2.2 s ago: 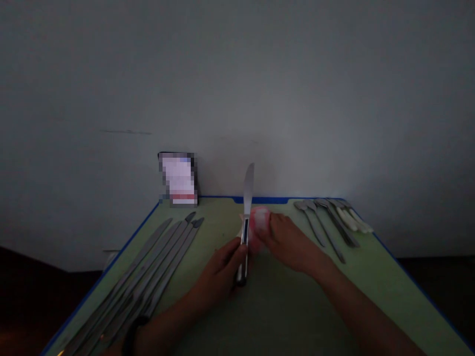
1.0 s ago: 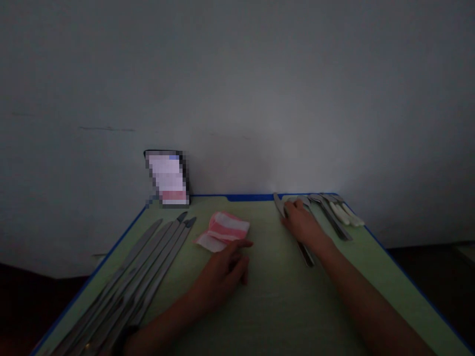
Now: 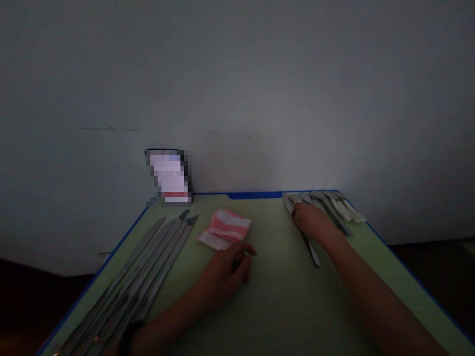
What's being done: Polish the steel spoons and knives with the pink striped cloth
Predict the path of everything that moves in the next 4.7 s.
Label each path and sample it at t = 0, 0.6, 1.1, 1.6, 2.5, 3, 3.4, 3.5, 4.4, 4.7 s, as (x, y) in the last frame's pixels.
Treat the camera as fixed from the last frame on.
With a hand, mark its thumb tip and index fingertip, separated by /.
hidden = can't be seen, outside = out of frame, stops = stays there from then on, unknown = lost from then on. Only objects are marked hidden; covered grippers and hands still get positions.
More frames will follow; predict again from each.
pink striped cloth: (226, 228) (225, 233) (221, 234) (221, 233) (250, 243) (251, 239) (260, 216) (260, 215) (259, 212) (265, 215)
steel table knife: (117, 275) (117, 275) (112, 286) (108, 294) (190, 259) (207, 256) (214, 251) (216, 249) (241, 237) (253, 234)
left hand: (249, 260)/(255, 257) (211, 255)/(208, 261) unknown
right hand: (298, 218)/(295, 215) (246, 239)/(235, 227) (240, 251)/(230, 233) (239, 251)/(229, 234) (267, 228)/(269, 223) (264, 222)/(263, 218) (282, 214)/(278, 210) unknown

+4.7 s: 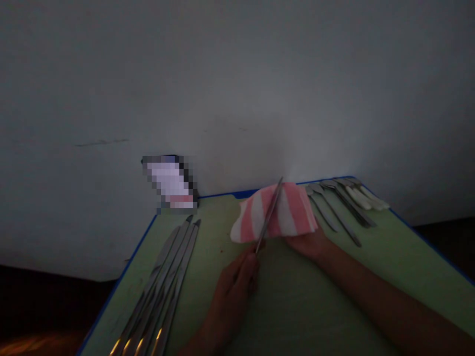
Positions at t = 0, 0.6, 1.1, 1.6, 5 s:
pink striped cloth: (274, 212) (263, 225) (263, 214) (263, 212) (254, 229)
steel table knife: (260, 240) (267, 255) (261, 251) (261, 252) (265, 258)
left hand: (255, 252)/(264, 254) (269, 263)/(271, 276) (265, 259)/(268, 267) (264, 258)/(267, 262) (270, 269)/(273, 275)
right hand: (295, 201)/(282, 203) (275, 209)/(267, 213) (279, 209)/(271, 208) (279, 206)/(272, 208) (269, 218)/(263, 222)

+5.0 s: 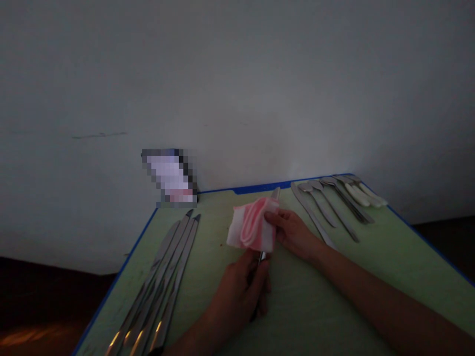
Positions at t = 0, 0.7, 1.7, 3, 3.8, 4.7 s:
pink striped cloth: (253, 224) (289, 211) (260, 219) (270, 210) (270, 209) (274, 209)
steel table knife: (263, 253) (276, 248) (269, 250) (275, 260) (275, 261) (282, 266)
left hand: (268, 263)/(271, 269) (272, 287)/(273, 259) (272, 283)/(280, 283) (279, 323)/(265, 346) (284, 331)/(264, 342) outside/(288, 342)
right hand: (268, 214)/(262, 218) (284, 201)/(282, 211) (277, 201)/(268, 213) (279, 194)/(268, 200) (284, 195)/(272, 198) (286, 192)/(274, 196)

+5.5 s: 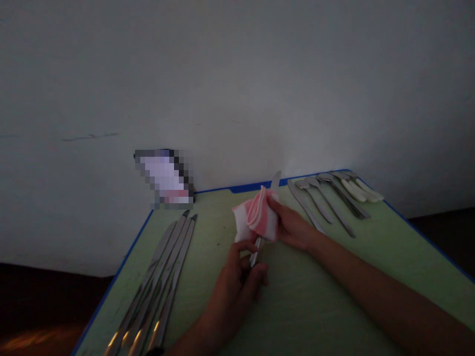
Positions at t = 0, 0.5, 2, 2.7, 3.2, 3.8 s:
pink striped cloth: (256, 216) (265, 211) (248, 222) (249, 226) (248, 224) (249, 219)
steel table knife: (260, 233) (277, 211) (262, 213) (267, 215) (262, 214) (260, 233)
left hand: (261, 263)/(257, 253) (267, 269)/(265, 265) (258, 260)/(259, 261) (256, 255)/(257, 279) (261, 258)/(261, 285) (260, 258)/(263, 273)
right hand: (269, 198)/(256, 206) (277, 191)/(267, 199) (256, 240)/(249, 230) (260, 239)/(256, 243) (260, 222)/(254, 233) (258, 222)/(252, 228)

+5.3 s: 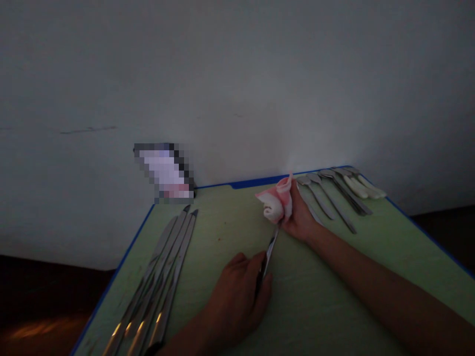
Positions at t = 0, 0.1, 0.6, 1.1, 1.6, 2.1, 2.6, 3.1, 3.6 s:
pink striped cloth: (276, 201) (273, 200) (253, 216) (259, 205) (256, 209) (254, 206) (252, 212) (254, 209) (263, 202)
steel table knife: (272, 242) (270, 243) (261, 229) (267, 238) (260, 237) (259, 238) (260, 238) (261, 238) (266, 235)
left hand: (270, 279)/(273, 261) (268, 275)/(273, 259) (259, 256)/(266, 265) (268, 268)/(271, 278) (264, 261)/(269, 256) (262, 257)/(269, 252) (267, 262)/(272, 258) stops
right hand: (289, 179)/(279, 188) (285, 181)/(274, 189) (262, 211)/(256, 219) (270, 194)/(262, 198) (263, 203)/(259, 208) (274, 198)/(266, 198) (264, 206)/(259, 211) (264, 204)/(258, 202) (272, 195)/(265, 195)

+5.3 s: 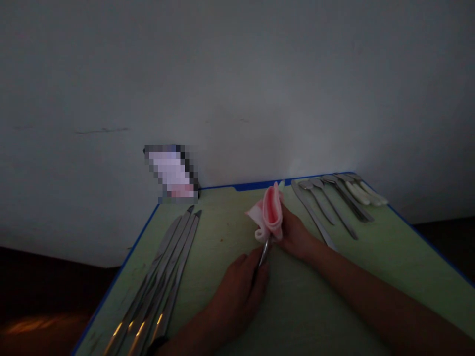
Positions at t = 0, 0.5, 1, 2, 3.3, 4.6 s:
pink striped cloth: (267, 213) (285, 207) (277, 208) (261, 218) (285, 209) (272, 212)
left hand: (267, 268)/(272, 254) (266, 267)/(269, 236) (269, 271)/(272, 242) (272, 283)/(289, 267) (270, 278)/(273, 240) (271, 286)/(281, 244)
right hand: (275, 198)/(264, 210) (290, 193)/(273, 199) (271, 204)/(268, 210) (262, 214)/(258, 218) (279, 200)/(281, 207) (272, 199)/(268, 205)

